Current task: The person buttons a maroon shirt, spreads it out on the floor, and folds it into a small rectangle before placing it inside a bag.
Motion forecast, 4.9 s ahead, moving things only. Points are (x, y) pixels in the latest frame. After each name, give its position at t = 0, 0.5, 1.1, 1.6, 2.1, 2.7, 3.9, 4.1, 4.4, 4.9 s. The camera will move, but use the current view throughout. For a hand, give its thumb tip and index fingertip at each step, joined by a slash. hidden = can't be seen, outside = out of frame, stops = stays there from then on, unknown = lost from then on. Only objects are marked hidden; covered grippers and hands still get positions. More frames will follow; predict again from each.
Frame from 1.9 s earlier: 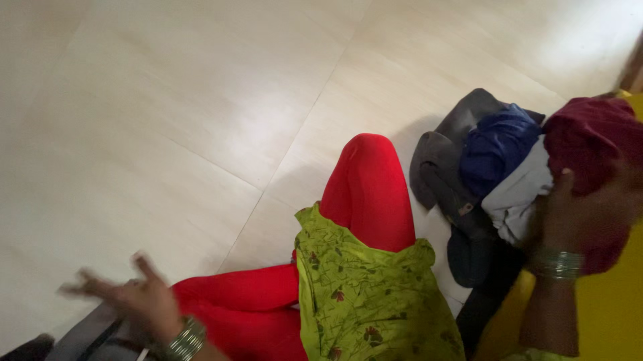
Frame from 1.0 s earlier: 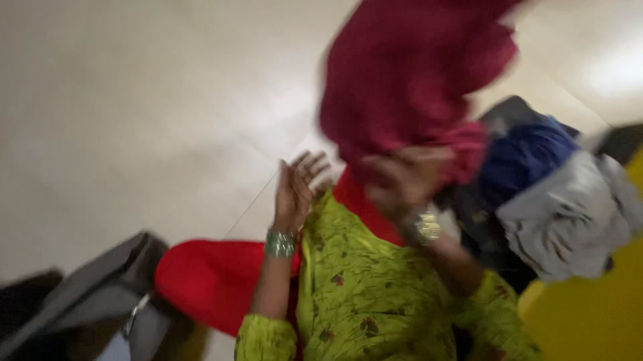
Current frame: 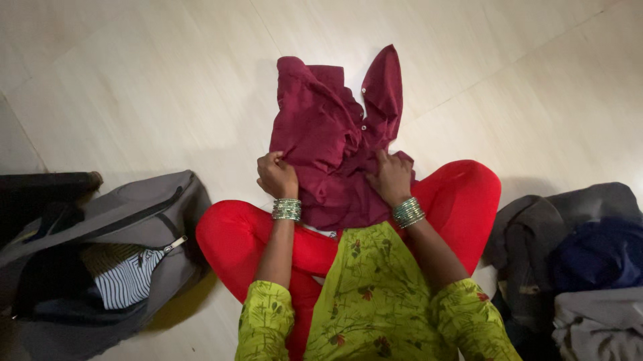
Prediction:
maroon button-up shirt: (340, 140) (337, 146) (334, 151) (332, 155) (330, 157) (351, 171) (302, 106) (318, 77) (311, 102) (325, 103)
left hand: (283, 161)/(282, 154) (285, 154)/(286, 151) (269, 151)/(269, 150) (296, 159)/(289, 140) (300, 140)/(303, 122) (330, 145)/(349, 127) (175, 68)/(155, 72) unknown
right hand: (365, 178)/(377, 155) (322, 162)/(321, 148) (315, 182)/(303, 180) (294, 186)/(307, 143) (354, 170)/(353, 155) (421, 168)/(451, 139) (430, 44)/(438, 17) (430, 22)/(431, 2) (436, 56)/(432, 47) (388, 117)/(390, 116)

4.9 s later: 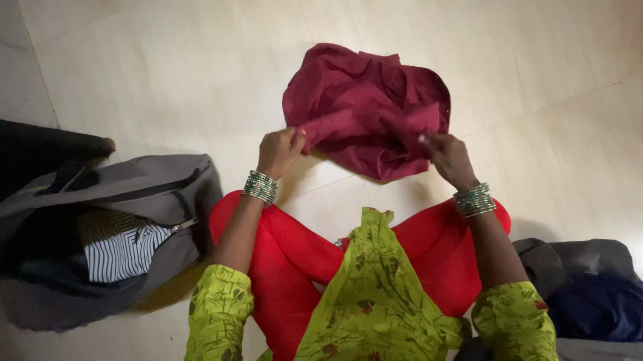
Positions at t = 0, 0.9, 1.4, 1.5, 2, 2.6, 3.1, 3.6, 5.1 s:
maroon button-up shirt: (367, 110) (377, 121) (355, 174) (356, 170) (359, 133) (356, 151) (354, 139) (353, 141) (352, 146)
left hand: (297, 129)/(292, 142) (279, 110)/(272, 111) (263, 119)/(249, 120) (261, 113)/(246, 114) (283, 58)/(271, 59) (284, 99)/(285, 98) (283, 114)/(270, 96) (286, 103)/(280, 97) (312, 114)/(307, 115)
right hand: (426, 136)/(427, 136) (495, 117)/(488, 124) (519, 149)/(518, 151) (521, 142)/(522, 141) (470, 69)/(473, 63) (451, 94)/(458, 88) (449, 109)/(455, 111) (425, 104)/(450, 93) (417, 157)/(410, 149)

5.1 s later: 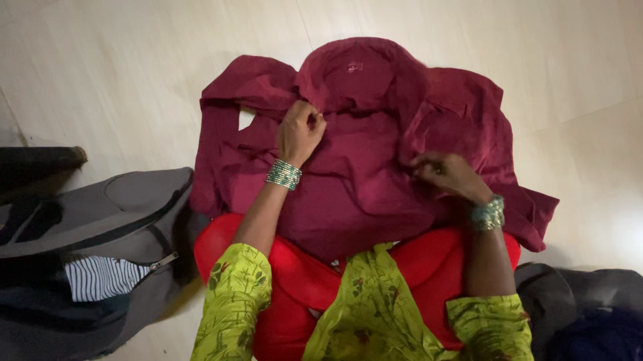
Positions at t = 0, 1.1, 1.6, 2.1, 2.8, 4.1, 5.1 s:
left hand: (319, 116)/(313, 117) (339, 131)/(336, 131) (361, 140)/(362, 139) (359, 141)/(360, 143) (360, 144)/(357, 145) (348, 147)/(346, 150) (359, 149)/(358, 151)
right hand: (426, 164)/(419, 155) (389, 132)/(392, 130) (369, 153)/(373, 146) (369, 154)/(368, 144) (368, 148)/(369, 138) (374, 153)/(379, 126) (369, 155)/(370, 134)

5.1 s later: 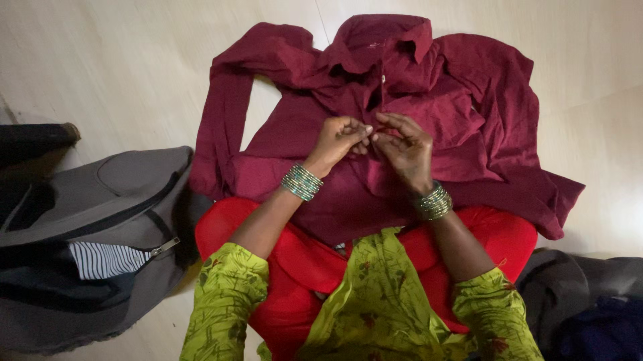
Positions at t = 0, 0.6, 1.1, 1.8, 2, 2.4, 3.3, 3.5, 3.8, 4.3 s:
maroon button-up shirt: (377, 130) (377, 131) (371, 130) (366, 131) (367, 131) (363, 131) (363, 124) stops
left hand: (367, 130)/(366, 132) (366, 126)/(365, 134) (346, 93)/(350, 75) (323, 104)/(319, 103) (324, 113)/(324, 113) (330, 136)/(323, 136) (355, 144)/(346, 134) (355, 147)/(350, 135) (362, 147)/(351, 127) (353, 126)/(341, 105)
right hand: (377, 138)/(380, 114) (372, 132)/(378, 119) (375, 133)/(398, 118) (390, 119)/(408, 112) (395, 118)/(410, 109) (392, 136)/(399, 131) (369, 154)/(364, 147) (362, 156)/(363, 149) (363, 152)/(368, 143) (366, 143)/(370, 129)

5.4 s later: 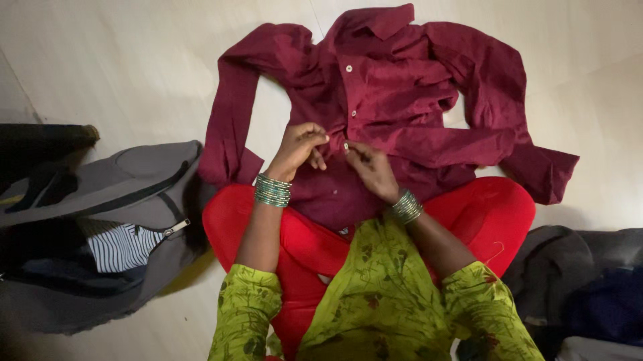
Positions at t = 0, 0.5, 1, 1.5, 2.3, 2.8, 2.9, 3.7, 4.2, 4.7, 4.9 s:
left hand: (323, 135)/(324, 138) (339, 156)/(336, 155) (337, 163)/(333, 162) (334, 160)/(328, 159) (351, 178)/(349, 175) (358, 172)/(353, 174) (361, 173)/(357, 175) stops
right hand: (352, 155)/(348, 146) (345, 162)/(340, 158) (350, 162)/(345, 155) (375, 134)/(382, 130) (378, 171)/(381, 162) (378, 174)/(382, 166) (377, 176)/(380, 169) (385, 173)/(389, 167) (379, 176)/(377, 174) (373, 181)/(369, 172) (372, 180)/(367, 171)

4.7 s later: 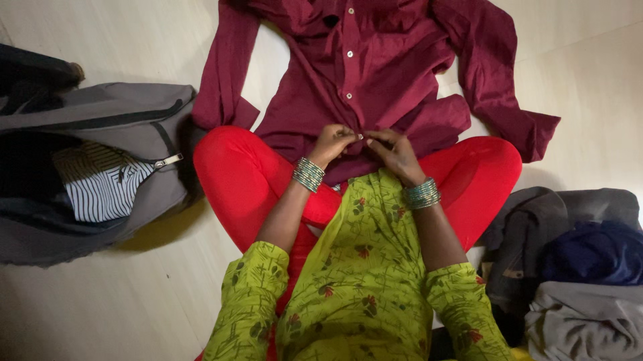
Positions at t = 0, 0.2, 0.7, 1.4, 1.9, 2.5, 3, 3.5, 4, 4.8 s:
left hand: (356, 137)/(356, 139) (356, 136)/(357, 141) (356, 137)/(357, 142) (353, 127)/(354, 133) (349, 103)/(348, 105) (318, 34)/(317, 37) (333, 113)/(332, 113) (328, 120)/(326, 123) (347, 139)/(344, 138) (353, 134)/(353, 135)
right hand: (370, 144)/(365, 135) (369, 143)/(364, 134) (363, 143)/(365, 134) (365, 131)/(361, 125) (363, 125)/(373, 112) (384, 121)/(389, 122) (388, 120)/(394, 120) (351, 122)/(361, 113) (370, 130)/(367, 120) (363, 138)/(363, 125)

